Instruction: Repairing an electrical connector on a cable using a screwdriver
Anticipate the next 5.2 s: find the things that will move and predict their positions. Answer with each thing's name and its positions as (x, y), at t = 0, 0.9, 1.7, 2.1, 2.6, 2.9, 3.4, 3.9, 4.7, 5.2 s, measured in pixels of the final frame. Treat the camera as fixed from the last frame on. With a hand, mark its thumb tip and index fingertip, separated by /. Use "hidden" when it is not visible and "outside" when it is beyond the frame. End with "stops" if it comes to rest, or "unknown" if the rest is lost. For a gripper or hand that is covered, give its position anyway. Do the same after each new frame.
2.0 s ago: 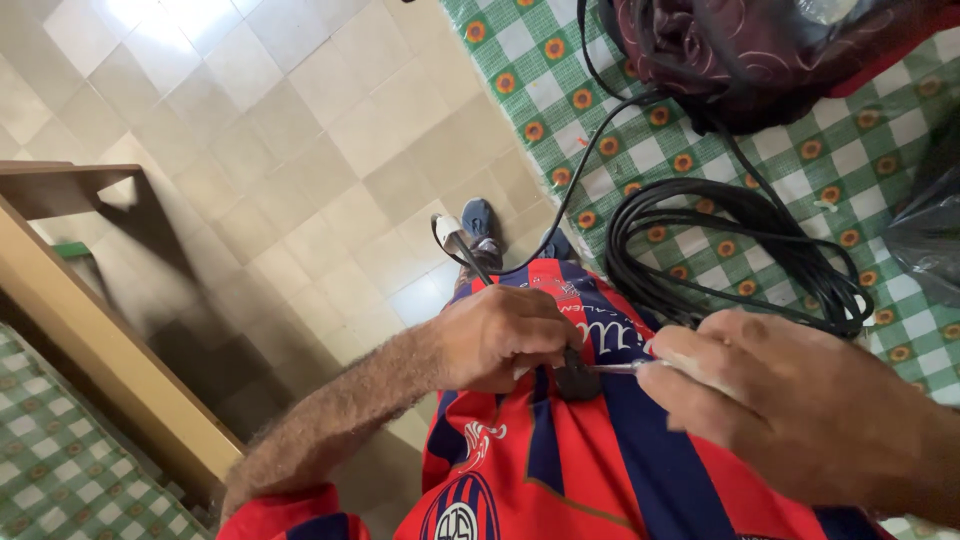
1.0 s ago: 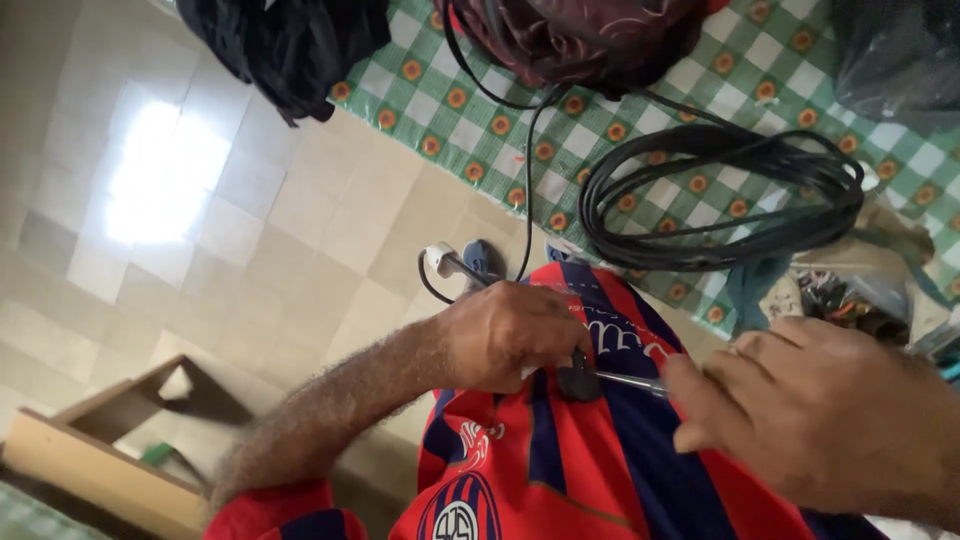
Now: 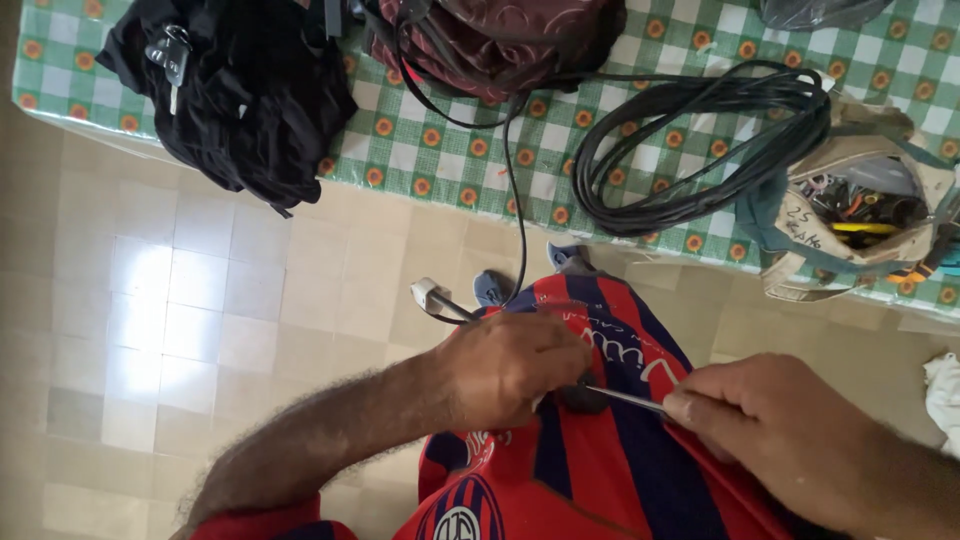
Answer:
screwdriver with clear handle: (660, 407) (648, 390) (677, 409) (685, 426) (683, 414) (673, 410) (684, 409) (670, 407) (679, 397) (683, 395)
black electrical connector: (581, 396) (586, 386) (618, 394) (620, 396) (625, 392) (625, 388) (622, 379) (625, 382) (629, 374) (634, 378)
white connector cover: (427, 294) (435, 303) (464, 321) (465, 325) (464, 324) (463, 320) (461, 315) (463, 318) (479, 309) (483, 315)
left hand: (551, 366)/(571, 373) (576, 386)/(602, 371) (615, 394)/(626, 380) (606, 397)/(622, 388) (618, 391)/(615, 389) (617, 388)/(608, 388) (612, 380)/(615, 374) (616, 386)/(620, 373) (625, 377)/(633, 357) (629, 381)/(637, 364)
right hand: (666, 398)/(669, 435) (709, 449)/(653, 397) (728, 468)/(671, 403) (691, 431)/(664, 435) (730, 469)/(653, 403) (700, 440)/(646, 397) (691, 412)/(640, 400) (704, 470)/(638, 394) (724, 465)/(664, 390) (740, 444)/(672, 395)

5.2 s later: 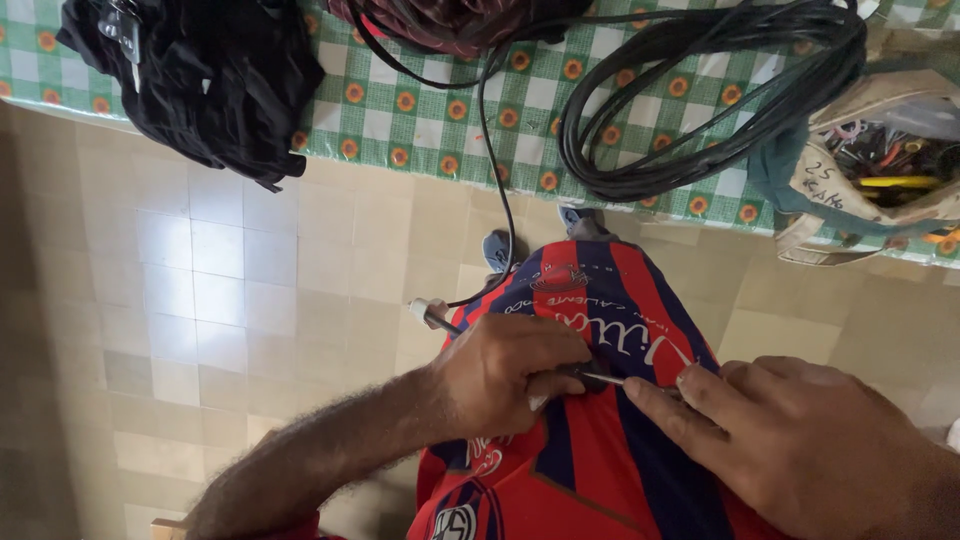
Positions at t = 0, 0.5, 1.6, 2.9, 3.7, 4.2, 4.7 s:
screwdriver with clear handle: (648, 387) (646, 401) (642, 388) (452, 134) (486, 221) (454, 217) (466, 218)
black electrical connector: (586, 375) (587, 379) (594, 378) (415, 192) (361, 189) (359, 199) (371, 200)
left hand: (583, 377)/(590, 361) (578, 382)/(583, 371) (577, 377)/(585, 375) (369, 162)/(402, 121) (316, 154)/(380, 156) (320, 161)/(394, 173) (340, 163)/(399, 171)
right hand: (705, 440)/(635, 388) (672, 453)/(629, 397) (677, 426)/(623, 383) (471, 151)/(443, 147) (498, 239)/(476, 198) (478, 231)/(447, 204) (485, 237)/(456, 200)

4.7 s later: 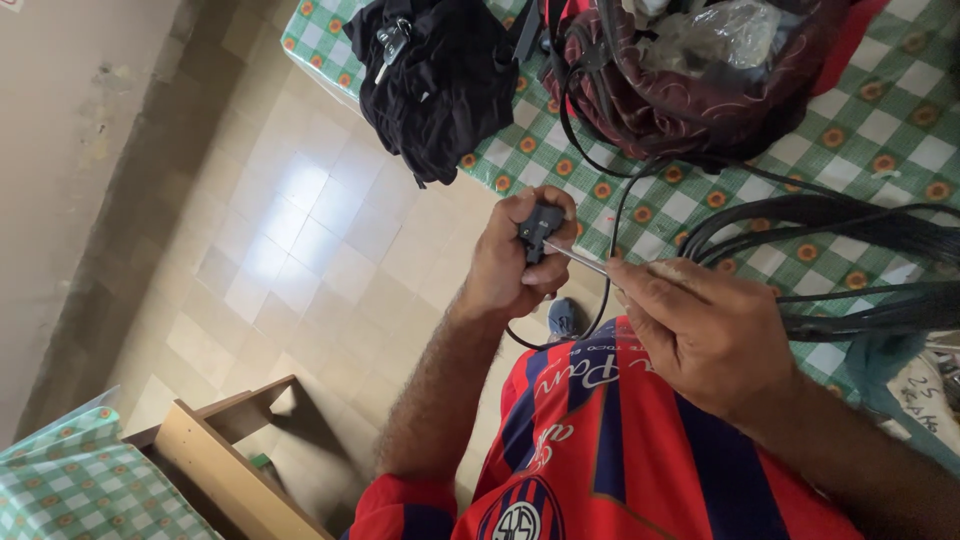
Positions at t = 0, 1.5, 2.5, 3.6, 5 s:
screwdriver with clear handle: (612, 273) (648, 352) (881, 358) (681, 269) (645, 223)
black electrical connector: (538, 229) (603, 276) hidden (538, 230) (589, 224)
long coiled black cable: (822, 267) (822, 267) (903, 258) (797, 252) (832, 239)
white connector cover: hidden hidden outside (663, 349) (754, 317)
left hand: (533, 196)/(568, 219) (613, 273)/(621, 283) outside (521, 223)/(524, 208) (578, 224)/(578, 222)
right hand: (618, 293)/(612, 258) (660, 360)/(629, 348) (868, 378)/(882, 352) (663, 275)/(666, 271) (620, 255)/(620, 233)

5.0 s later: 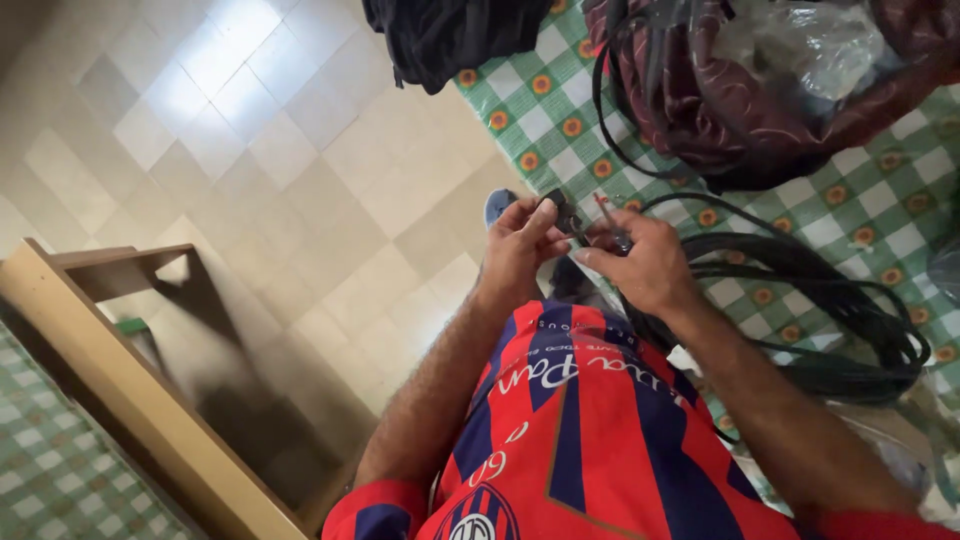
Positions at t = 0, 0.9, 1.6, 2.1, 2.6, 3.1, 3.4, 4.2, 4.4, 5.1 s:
screwdriver with clear handle: (617, 231) (634, 217) (636, 213) (631, 224) (619, 248) (607, 244) (607, 207) (618, 230) (618, 227) (636, 221)
black electrical connector: (559, 210) (585, 205) (589, 197) (585, 197) (581, 216) (554, 233) (558, 214) (571, 213) (574, 211) (583, 209)
white connector cover: (682, 360) hidden hidden hidden (737, 284) (713, 282) (714, 280) (719, 274) stops
left hand: (548, 207)/(549, 203) (580, 190)/(576, 184) (598, 219)/(585, 168) (597, 217)/(585, 177) (593, 240)/(587, 193) (568, 245)/(552, 214) (571, 230)/(561, 198) (580, 220)/(574, 197) (585, 217)/(577, 195) (595, 232)/(581, 187)
right hand: (579, 256)/(587, 231) (595, 226)/(602, 218) (599, 226)/(610, 225) (600, 210)/(591, 193) (597, 241)/(592, 231) (590, 238)/(575, 228) (608, 209)/(598, 197) (594, 227)/(586, 222) (597, 224)/(592, 218) (603, 221)/(605, 219)

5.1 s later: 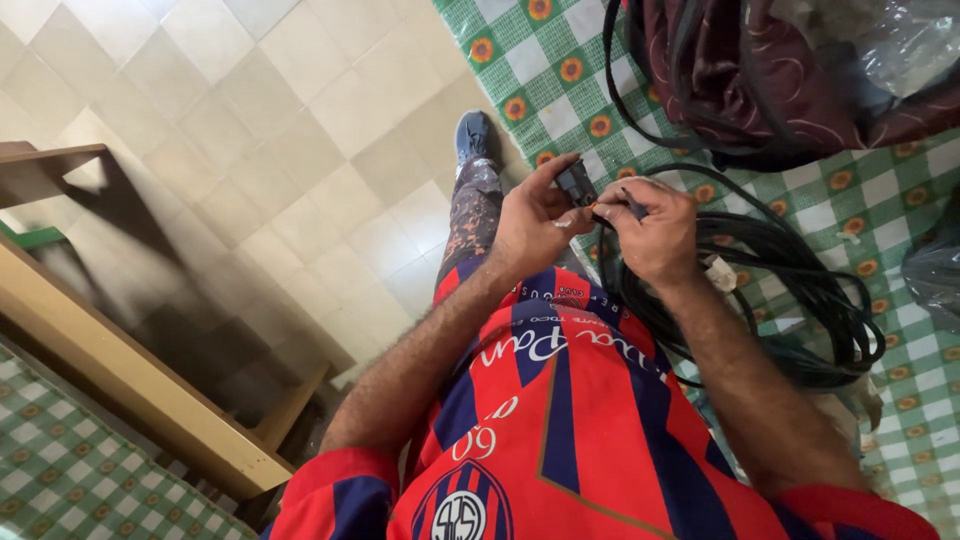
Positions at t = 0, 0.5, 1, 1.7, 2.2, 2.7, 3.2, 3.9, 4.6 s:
screwdriver with clear handle: (634, 207) (633, 206) (644, 199) (661, 189) (650, 198) (645, 204) (645, 204) (647, 199) (657, 197)
black electrical connector: (576, 183) (579, 183) (584, 180) (591, 177) stops
left hand: (587, 213)/(576, 155) (589, 214)/(577, 150) (591, 209)/(578, 144) (593, 202)/(586, 141) (597, 199)/(588, 140) stops
right hand: (596, 201)/(600, 200) (597, 198)/(601, 203) (596, 194)/(601, 200) (605, 194)/(613, 182) (611, 185)/(615, 187) (608, 187)/(614, 191) (607, 186)/(617, 184) (607, 187)/(616, 185) (615, 189)/(628, 190)

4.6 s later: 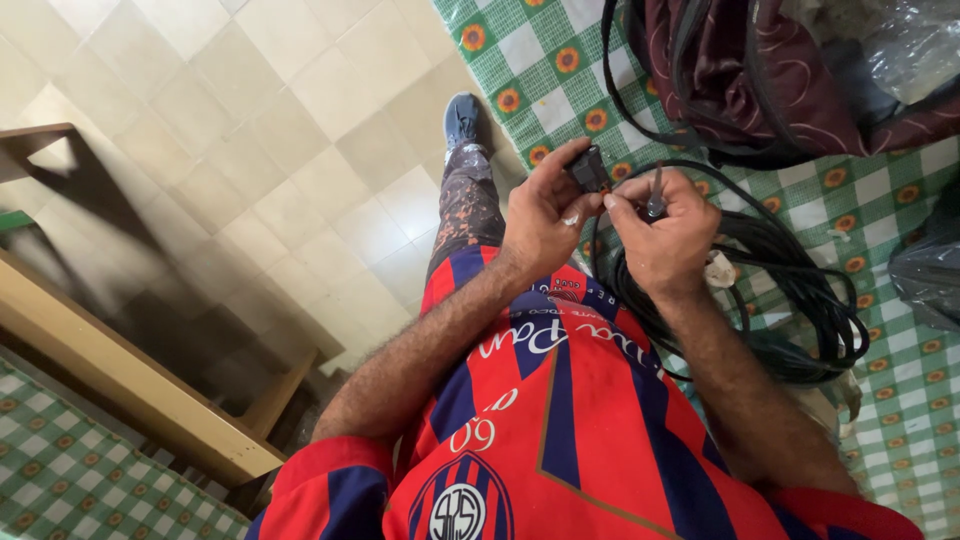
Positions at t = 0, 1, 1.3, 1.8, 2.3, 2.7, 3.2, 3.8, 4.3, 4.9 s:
screwdriver with clear handle: (655, 199) (663, 196) (648, 234) (655, 214) (644, 210) (646, 208) (650, 208) (652, 206) (670, 262) (676, 250)
black electrical connector: (590, 170) (586, 169) (580, 172) (587, 182) (585, 191) (598, 192) (598, 193) (585, 189) (584, 181) (588, 179)
long coiled black cable: (738, 276) (742, 277) (761, 278) (802, 295) stops
white connector cover: (720, 268) (724, 269) (728, 263) (757, 274) (755, 276) (758, 272) (757, 272) (745, 272) stops
left hand: (596, 193)/(583, 138) (596, 193)/(581, 138) (594, 192)/(574, 139) (598, 205)/(579, 152) (597, 213)/(576, 160) (610, 215)/(592, 158) (606, 215)/(589, 162) (596, 208)/(583, 161) (593, 202)/(574, 154) (595, 200)/(577, 153)
right hand: (612, 190)/(626, 192) (621, 196)/(624, 185) (653, 254)/(656, 209) (630, 210)/(631, 207) (623, 207)/(623, 213) (626, 209)/(625, 215) (630, 211)/(628, 215) (619, 210)/(623, 205) (671, 269)/(679, 250) (683, 256)/(680, 244)

